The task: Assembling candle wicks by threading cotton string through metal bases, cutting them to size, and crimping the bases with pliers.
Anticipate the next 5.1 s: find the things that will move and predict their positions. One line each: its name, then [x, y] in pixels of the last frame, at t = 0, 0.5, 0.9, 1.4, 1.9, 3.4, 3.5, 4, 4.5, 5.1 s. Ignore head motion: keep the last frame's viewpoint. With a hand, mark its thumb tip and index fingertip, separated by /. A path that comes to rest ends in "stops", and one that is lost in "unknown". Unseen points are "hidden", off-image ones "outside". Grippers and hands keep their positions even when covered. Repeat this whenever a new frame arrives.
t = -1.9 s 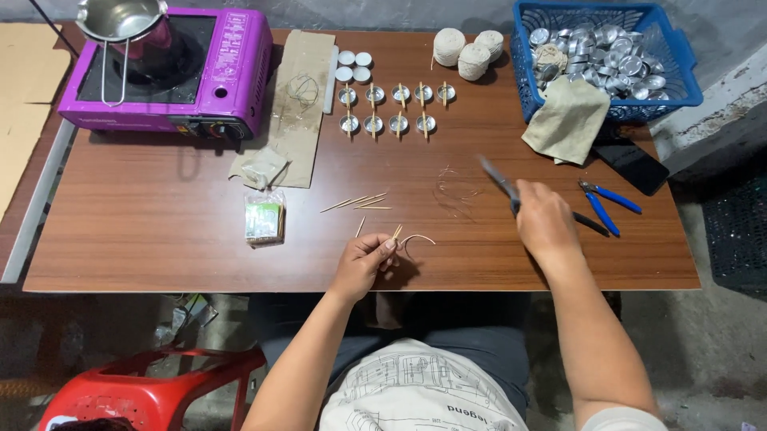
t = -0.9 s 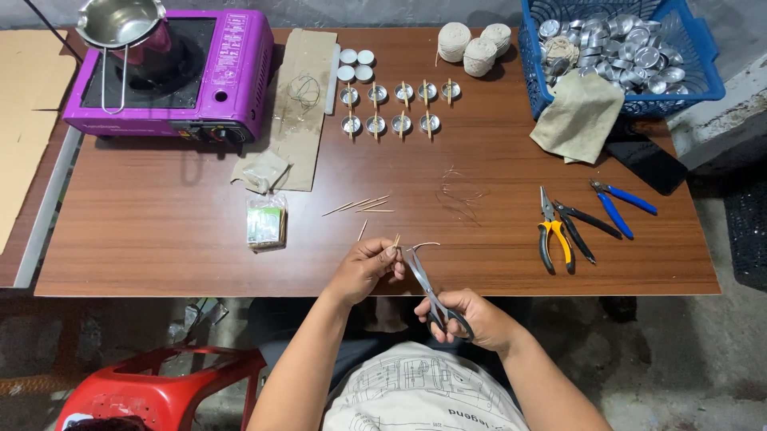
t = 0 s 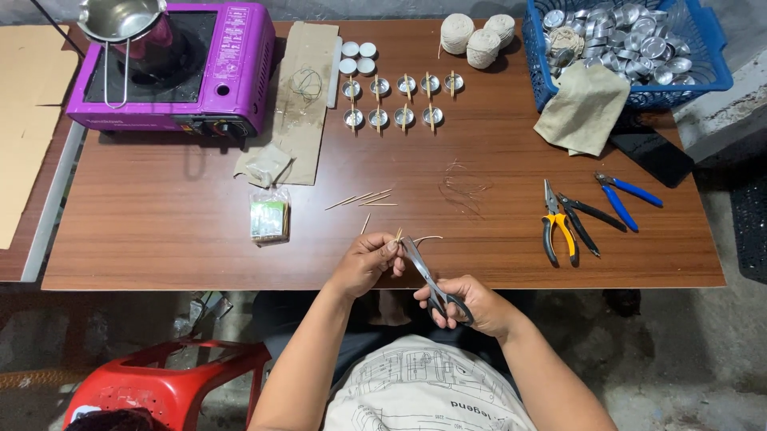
black-handled scissors: [433, 285] [430, 286] [430, 285] [441, 273] [515, 221] [504, 212] stops
toothpick pair with cotton wick: [395, 242] [397, 242] [396, 241] [392, 239] [393, 238] [392, 238] [392, 237] [396, 239] [394, 238] [383, 228]
thin copper wire: [461, 189] [461, 189] [461, 189] [461, 189] [461, 189] [461, 189] [461, 188] [451, 197] [439, 201] [428, 215]
left hand: [397, 241]/[402, 251] [397, 241]/[404, 250] [397, 241]/[403, 249] [393, 239]/[399, 248] [393, 237]/[398, 247] [393, 238]/[397, 246] [392, 238]/[397, 246] [397, 239]/[399, 249] [397, 238]/[400, 247] [383, 225]/[392, 234]
right hand: [448, 311]/[420, 301] [440, 310]/[420, 298] [439, 309]/[421, 299] [441, 295]/[429, 279] [516, 237]/[520, 233] [459, 219]/[466, 217] [462, 215]/[466, 215] [471, 213]/[460, 222] [478, 220]/[470, 232] [463, 230]/[456, 241]

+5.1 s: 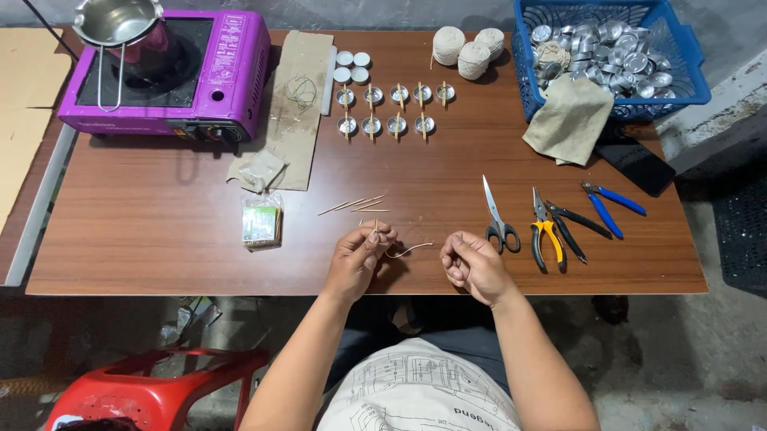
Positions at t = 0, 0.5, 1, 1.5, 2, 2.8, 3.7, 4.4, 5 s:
toothpick pair with cotton wick: [375, 235] [378, 238] [381, 242] [380, 243] [388, 246] [394, 247] [378, 238] [385, 239] [393, 242]
thin copper wire: [419, 223] [421, 227] [423, 233] [463, 210] [463, 222] [473, 209] [478, 197] [477, 173] [477, 181]
left hand: [376, 232]/[384, 241] [379, 234]/[386, 244] [381, 239]/[388, 247] [381, 241]/[387, 249] [392, 250]/[396, 256] [396, 248]/[399, 254] [379, 236]/[385, 239] [386, 240]/[391, 245] [394, 243]/[398, 247]
right hand: [454, 237]/[447, 248] [410, 267]/[428, 224] [419, 252]/[414, 255] [476, 221]/[471, 238] [494, 204]/[481, 213] [496, 183]/[492, 206] [487, 198]/[494, 180] [434, 234]/[439, 201] [431, 239]/[426, 237]

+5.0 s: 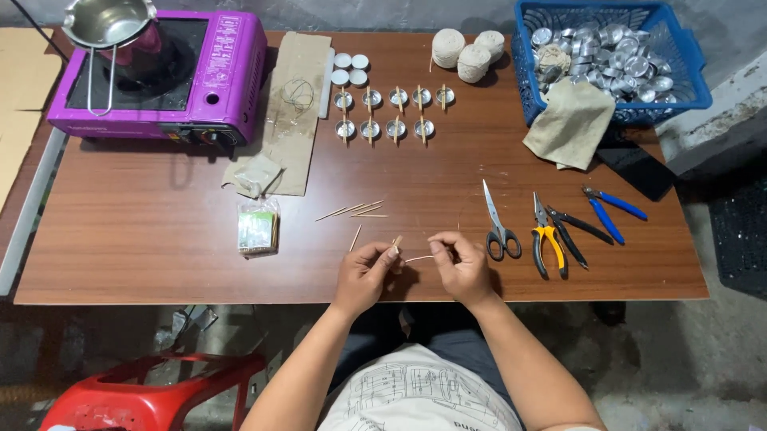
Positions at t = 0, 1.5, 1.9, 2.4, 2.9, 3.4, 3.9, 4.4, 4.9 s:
toothpick pair with cotton wick: [394, 248] [404, 248] [407, 249] [408, 255] [411, 255] [406, 252] stops
thin copper wire: [479, 186] [506, 197] [512, 195] [514, 196] stops
left hand: [394, 248]/[399, 253] [404, 251]/[408, 256] [405, 251]/[408, 258] [409, 258]/[414, 260] [407, 260]/[410, 265] [404, 255]/[409, 258] [403, 254]/[412, 250] stops
right hand: [433, 245]/[427, 242] [433, 245]/[428, 242] [418, 251]/[415, 246] [420, 260]/[408, 248] [416, 257]/[407, 243] [417, 254]/[413, 256] stops

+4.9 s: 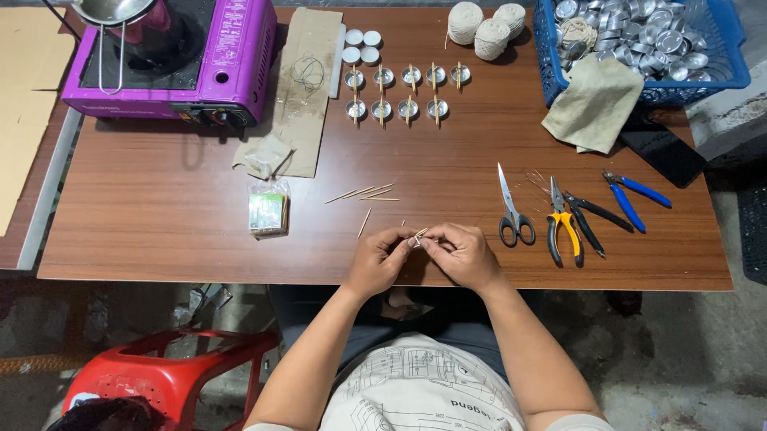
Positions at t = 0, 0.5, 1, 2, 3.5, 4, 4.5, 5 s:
thin copper wire: [536, 180] [531, 172] [516, 162] [512, 160] [503, 164] [504, 167] [505, 168] [499, 170]
left hand: [414, 238]/[422, 235] [413, 242]/[423, 237] [415, 247]/[424, 242] [413, 248]/[424, 238] [407, 236]/[413, 235] [409, 252]/[415, 251] [412, 251]/[414, 254] [410, 239]/[415, 239]
right hand: [422, 240]/[422, 238] [425, 236]/[421, 233] [422, 240]/[424, 239] [424, 236]/[424, 235] [424, 253]/[423, 254] [422, 245]/[419, 247] [423, 237]/[423, 237] [419, 243]/[416, 243]

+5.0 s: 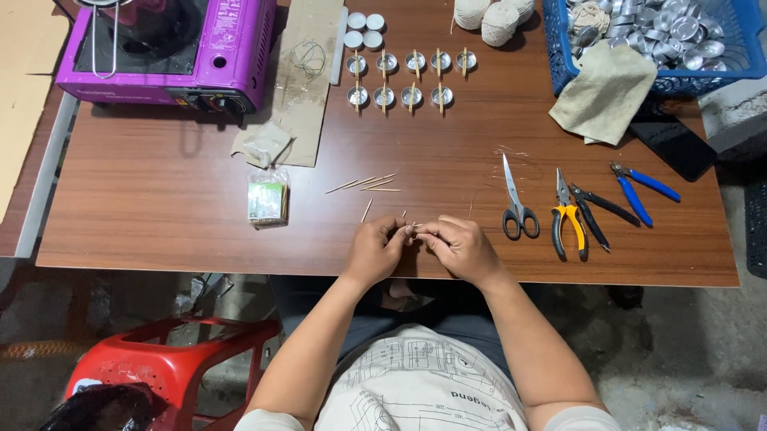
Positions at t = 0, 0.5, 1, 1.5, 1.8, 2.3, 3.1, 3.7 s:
left hand: [411, 229]/[416, 229] [409, 227]/[416, 223] [410, 224]/[410, 220] [422, 230]/[417, 226] [424, 232]/[419, 228] [428, 240]/[415, 233] [428, 238]/[428, 229] [417, 230]/[422, 229]
right hand: [420, 233]/[417, 233] [424, 228]/[420, 228] [421, 225]/[410, 217] [426, 240]/[423, 237] [423, 241]/[423, 239] [427, 237]/[423, 239] [438, 232]/[433, 231] [432, 229]/[428, 228]

